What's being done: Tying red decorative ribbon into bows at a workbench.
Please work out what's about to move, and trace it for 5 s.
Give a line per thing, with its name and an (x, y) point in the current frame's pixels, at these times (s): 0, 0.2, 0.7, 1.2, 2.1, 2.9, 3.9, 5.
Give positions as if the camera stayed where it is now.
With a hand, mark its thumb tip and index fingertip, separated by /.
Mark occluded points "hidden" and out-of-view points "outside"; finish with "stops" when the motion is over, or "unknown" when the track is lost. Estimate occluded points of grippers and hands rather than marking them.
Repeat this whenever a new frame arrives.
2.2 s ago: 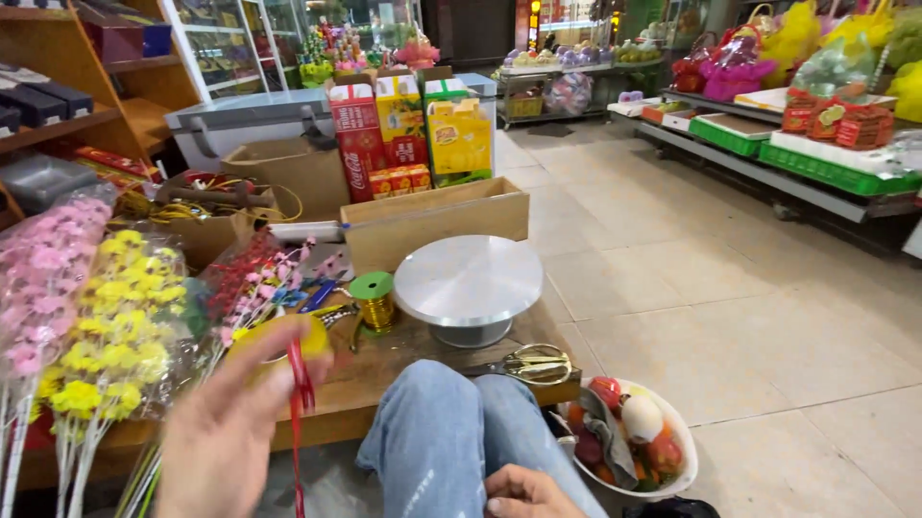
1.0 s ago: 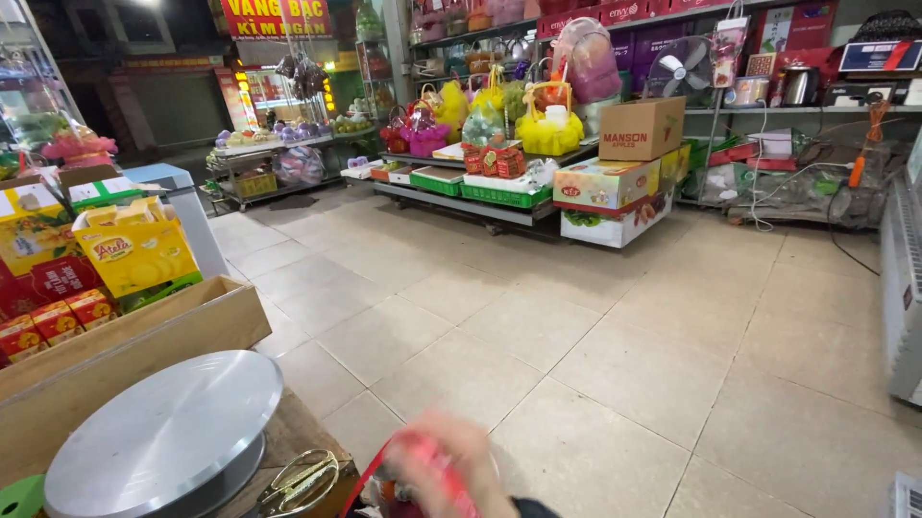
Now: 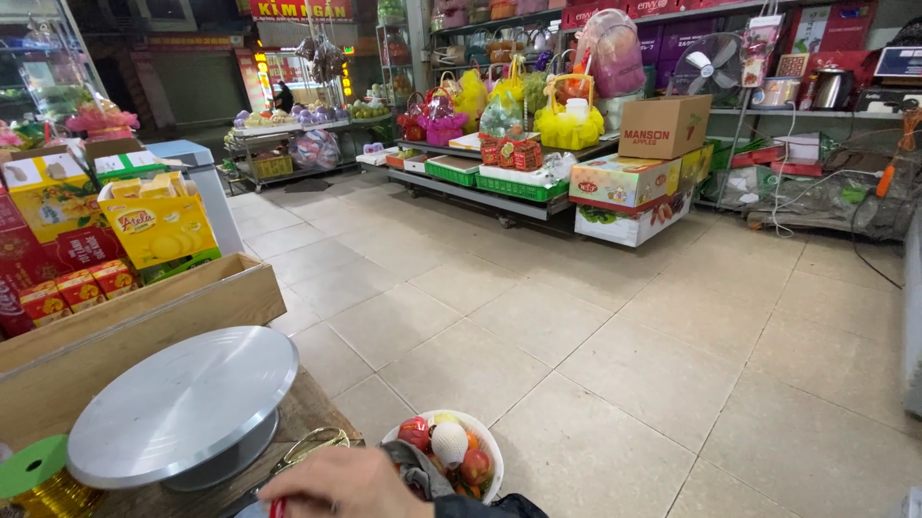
red ribbon with white lettering: (277, 508) outside (158, 497) outside outside outside outside outside
left hand: (346, 503)/(358, 493) outside outside outside outside outside outside outside
right hand: (274, 513)/(256, 513) (255, 493)/(236, 486) (199, 495)/(188, 493) outside (224, 517)/(214, 490) (235, 480)/(228, 479) (258, 500)/(259, 497) outside

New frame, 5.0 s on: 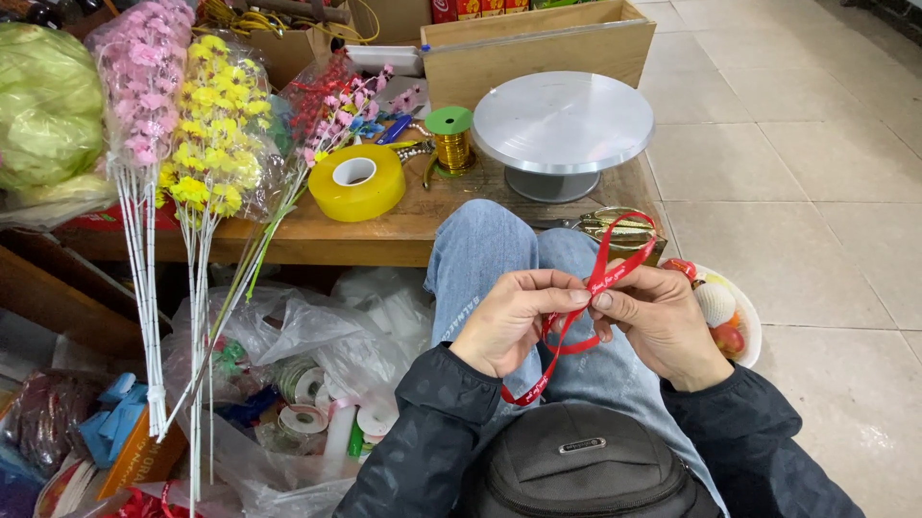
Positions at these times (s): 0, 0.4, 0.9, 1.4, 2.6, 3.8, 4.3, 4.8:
red ribbon with white lettering: (596, 285) (602, 290) (602, 298) (631, 259) (566, 346) (573, 350) stops
left hand: (586, 299)/(586, 291) (591, 304)/(587, 297) (579, 304)/(578, 299) (561, 337)/(555, 354) (405, 330)/(408, 340) (556, 365)/(552, 316) stops
right hand: (596, 298)/(592, 286) (593, 303)/(591, 293) (584, 299)/(579, 291) (641, 249)/(643, 258) (582, 338)/(574, 341) (560, 352)/(549, 346) (560, 350)/(549, 339) (558, 350)/(545, 335)

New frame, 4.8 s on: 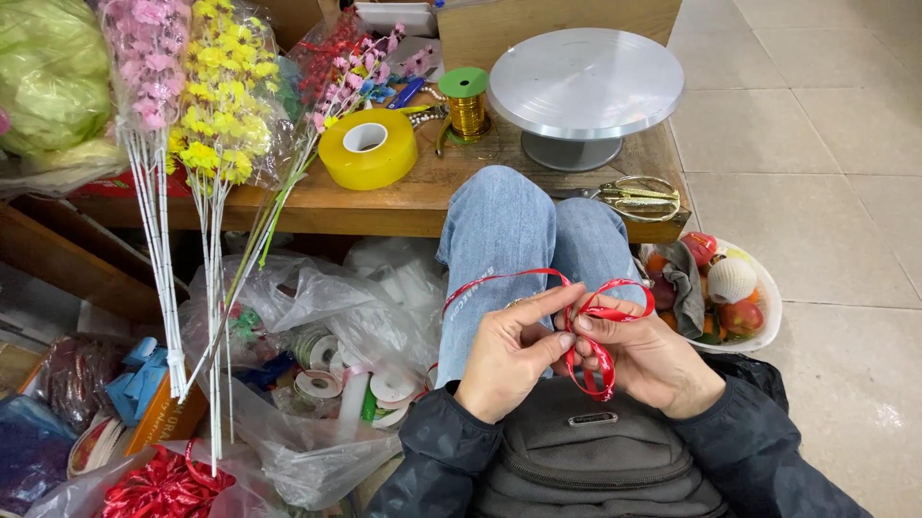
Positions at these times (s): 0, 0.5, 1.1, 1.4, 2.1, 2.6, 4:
red ribbon with white lettering: (594, 322) (598, 315) (697, 257) (659, 291) (588, 303) (589, 301) (627, 305)
left hand: (578, 338)/(577, 285) (551, 339)/(574, 299) (549, 303)/(564, 304) (543, 287)/(572, 277) (566, 322)/(572, 271) (559, 316)/(589, 274) (517, 281)/(498, 282)
right hand: (575, 322)/(562, 307) (606, 305)/(593, 298) (750, 231)/(722, 233) (641, 279)/(642, 270) (570, 310)/(557, 290) (565, 308)/(559, 289) (625, 297)/(625, 291)

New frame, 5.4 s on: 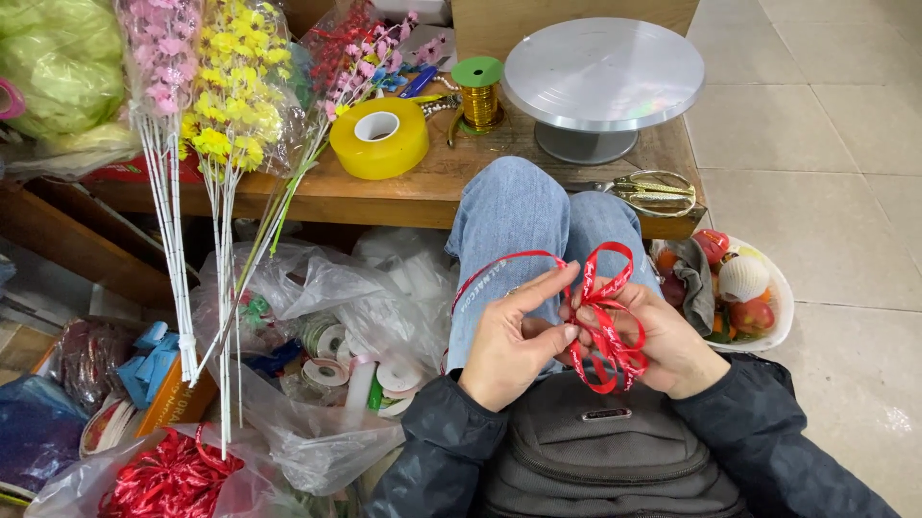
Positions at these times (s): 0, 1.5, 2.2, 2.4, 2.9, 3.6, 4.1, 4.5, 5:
red ribbon with white lettering: (601, 309) (680, 301) (706, 257) (696, 272) (608, 290) (608, 288) (611, 289) stops
left hand: (577, 329)/(571, 268) (542, 302)/(554, 299) (515, 295)/(550, 290) (532, 270)/(561, 249) (575, 306)/(584, 255) (582, 307)/(589, 253) (587, 306)/(586, 253) (585, 312)/(588, 260) (584, 310)/(611, 261)
right hand: (577, 310)/(566, 299) (705, 294)/(690, 298) (698, 267)/(687, 256) (667, 280)/(667, 271) (585, 297)/(580, 282) (583, 290)/(571, 271) (586, 289)/(581, 273) (585, 290)/(580, 275) (580, 297)/(573, 274)

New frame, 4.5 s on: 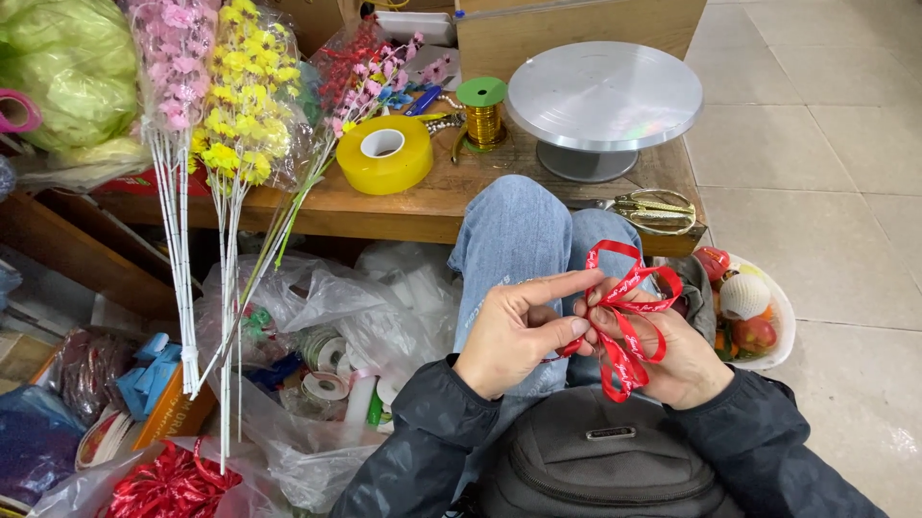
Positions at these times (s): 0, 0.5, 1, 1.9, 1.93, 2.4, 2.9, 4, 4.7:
red ribbon with white lettering: (617, 308) (620, 306) (709, 278) (604, 326) (605, 326) (598, 331) (597, 330) (620, 317) (729, 265)
left hand: (589, 329)/(592, 277) (588, 326)/(615, 279) (494, 339)/(521, 343) (551, 330)/(548, 297) (552, 334)/(548, 298) (570, 352)/(568, 295) (572, 355)/(567, 299) (545, 351)/(565, 309) (549, 314)/(558, 277)
right hand: (589, 307)/(584, 292) (585, 314)/(577, 290) (702, 271)/(716, 257) (580, 324)/(575, 313) (579, 323)/(574, 313) (577, 334)/(567, 314) (577, 335)/(564, 319) (625, 313)/(612, 306) (746, 247)/(730, 246)

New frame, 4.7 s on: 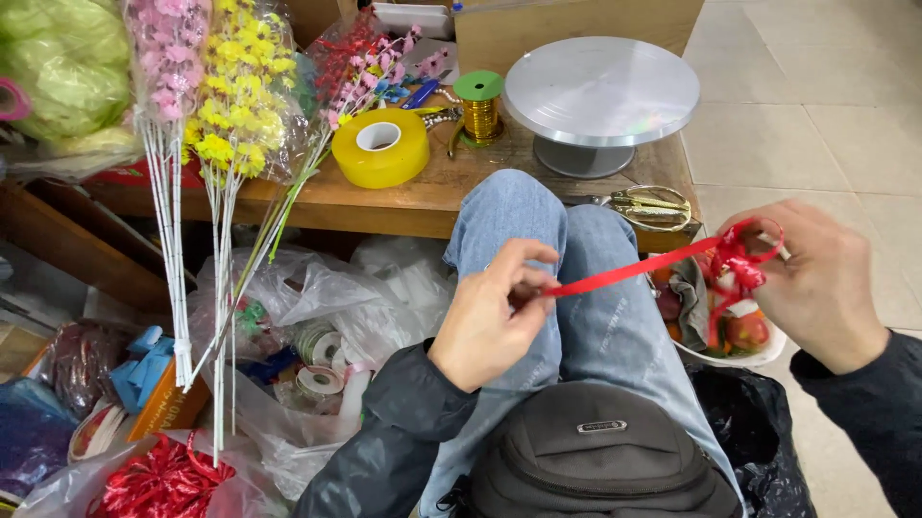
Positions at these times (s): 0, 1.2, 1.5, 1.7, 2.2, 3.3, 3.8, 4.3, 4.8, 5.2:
red ribbon with white lettering: (728, 259) (637, 302) (614, 310) (614, 314) (614, 316) (729, 274) (758, 267) (717, 284) (693, 308) (637, 310)
left hand: (547, 308)/(555, 271) (532, 299)/(563, 281) (559, 329)/(573, 281) (577, 336)/(585, 281) (582, 337)/(592, 286) (523, 306)/(502, 304) (558, 350)/(581, 342) (593, 295)/(595, 291) (483, 276)/(482, 270) (539, 296)/(547, 286)
right hand: (744, 242)/(728, 241) (607, 303)/(599, 291) (584, 309)/(576, 296) (586, 317)/(578, 302) (587, 316)/(578, 292) (708, 253)/(722, 259) (739, 248)/(758, 250) (692, 274)/(707, 267) (667, 311)/(681, 300) (615, 316)/(619, 303)

